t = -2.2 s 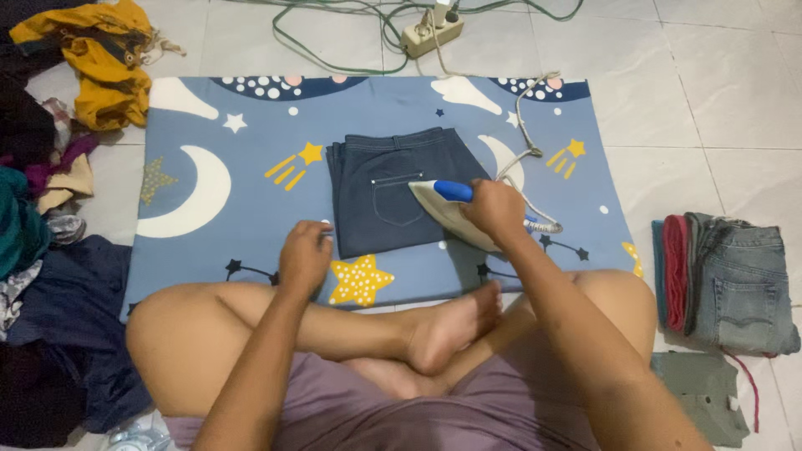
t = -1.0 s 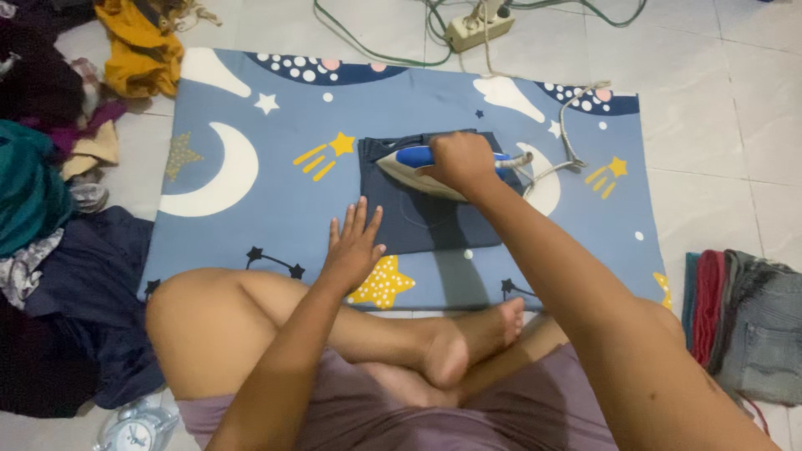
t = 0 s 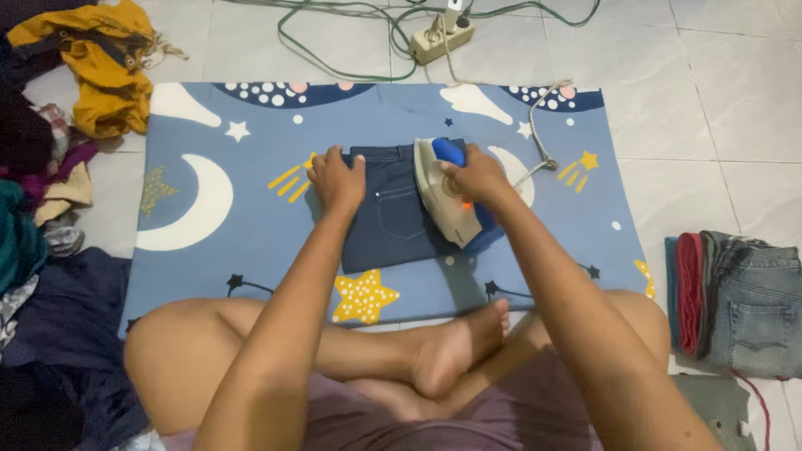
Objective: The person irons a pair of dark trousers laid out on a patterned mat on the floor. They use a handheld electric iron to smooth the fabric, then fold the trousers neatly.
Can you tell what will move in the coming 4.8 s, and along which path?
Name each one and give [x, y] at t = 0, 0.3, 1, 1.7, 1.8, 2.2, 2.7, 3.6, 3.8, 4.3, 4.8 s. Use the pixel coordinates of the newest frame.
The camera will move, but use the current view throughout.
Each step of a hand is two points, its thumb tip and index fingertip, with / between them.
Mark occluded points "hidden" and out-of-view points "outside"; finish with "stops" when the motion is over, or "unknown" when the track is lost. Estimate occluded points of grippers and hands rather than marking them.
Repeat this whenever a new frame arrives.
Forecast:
blue and white electric iron: [451, 194] [438, 184] [471, 178] [390, 186] [385, 180] [394, 192] [534, 204] [474, 167] [503, 183] [519, 196] [518, 195]
folded dark blue trousers: [407, 205] [407, 205] [407, 205] [407, 205] [407, 205] [407, 205] [408, 200] [384, 208] [383, 199] [390, 68] [382, 202]
left hand: [360, 157]/[338, 145] [355, 158]/[347, 154] [350, 160]/[343, 153] [331, 196]/[334, 198] [339, 197]/[332, 193] [348, 185]/[325, 194] [357, 192]/[334, 201] [334, 169]/[335, 178] [337, 157]/[334, 162] [377, 109]/[403, 71] [409, 292]/[424, 260]
right hand: [442, 166]/[463, 163] [426, 156]/[448, 149] [462, 152]/[486, 148] [382, 157]/[386, 135] [377, 150]/[385, 129] [393, 181]/[387, 150] [527, 181]/[541, 155] [476, 140]/[489, 128] [506, 159]/[521, 146] [522, 171]/[538, 159] [517, 171]/[534, 155]

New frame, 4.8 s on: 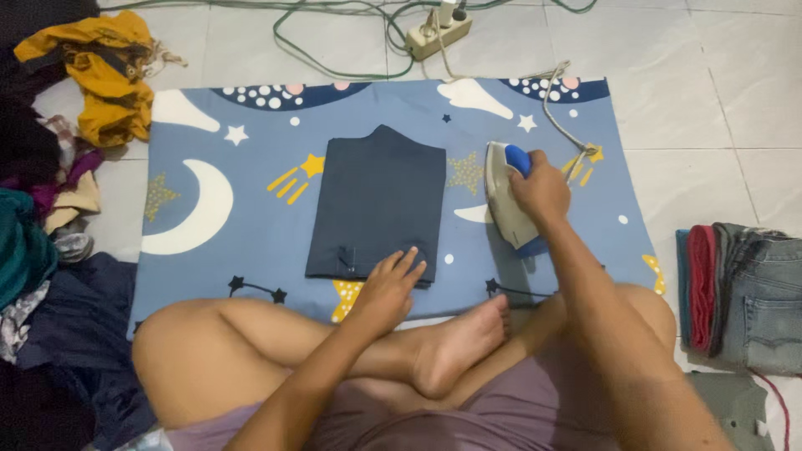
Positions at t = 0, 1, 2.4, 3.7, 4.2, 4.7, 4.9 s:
blue and white electric iron: [514, 197] [404, 160] [409, 240] [352, 168] [401, 251] [357, 258] [374, 250]
left hand: [407, 296]/[420, 264] [415, 252]/[389, 217] [337, 260]/[332, 254] [337, 263]/[350, 259] [319, 250]/[307, 226] [273, 243]/[257, 221] [281, 237]/[265, 222]
right hand: [511, 173]/[529, 156] [383, 144]/[404, 130] [395, 232]/[404, 213] [356, 145]/[355, 141] [402, 242]/[409, 230] [363, 245]/[366, 233] [372, 230]/[374, 226]

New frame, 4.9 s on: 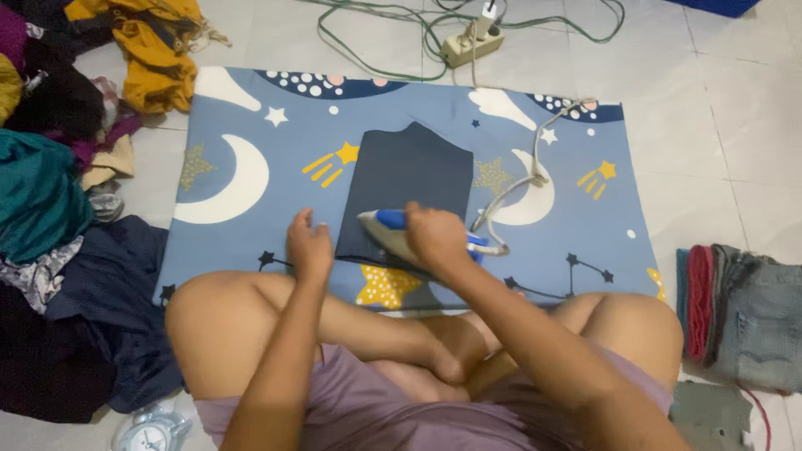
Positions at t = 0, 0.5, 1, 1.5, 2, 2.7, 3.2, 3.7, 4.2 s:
blue and white electric iron: [414, 241] [432, 181] [460, 231] [427, 234] [432, 251] [412, 247] [400, 221] [425, 219] [421, 154]
left hand: [321, 223]/[306, 207] [381, 247]/[379, 237] [370, 250]/[341, 212] [345, 245]/[314, 220] [341, 252]/[319, 220] [318, 243]/[312, 216] [356, 244]/[330, 210] [377, 236]/[362, 204] [393, 246]/[367, 210]
right hand: [415, 221]/[416, 219] [441, 166]/[444, 159] [460, 224]/[466, 212] [419, 229]/[417, 224] [434, 240]/[433, 230] [413, 234]/[410, 231] [395, 205]/[395, 201] [430, 207]/[430, 201] [429, 131]/[427, 128]

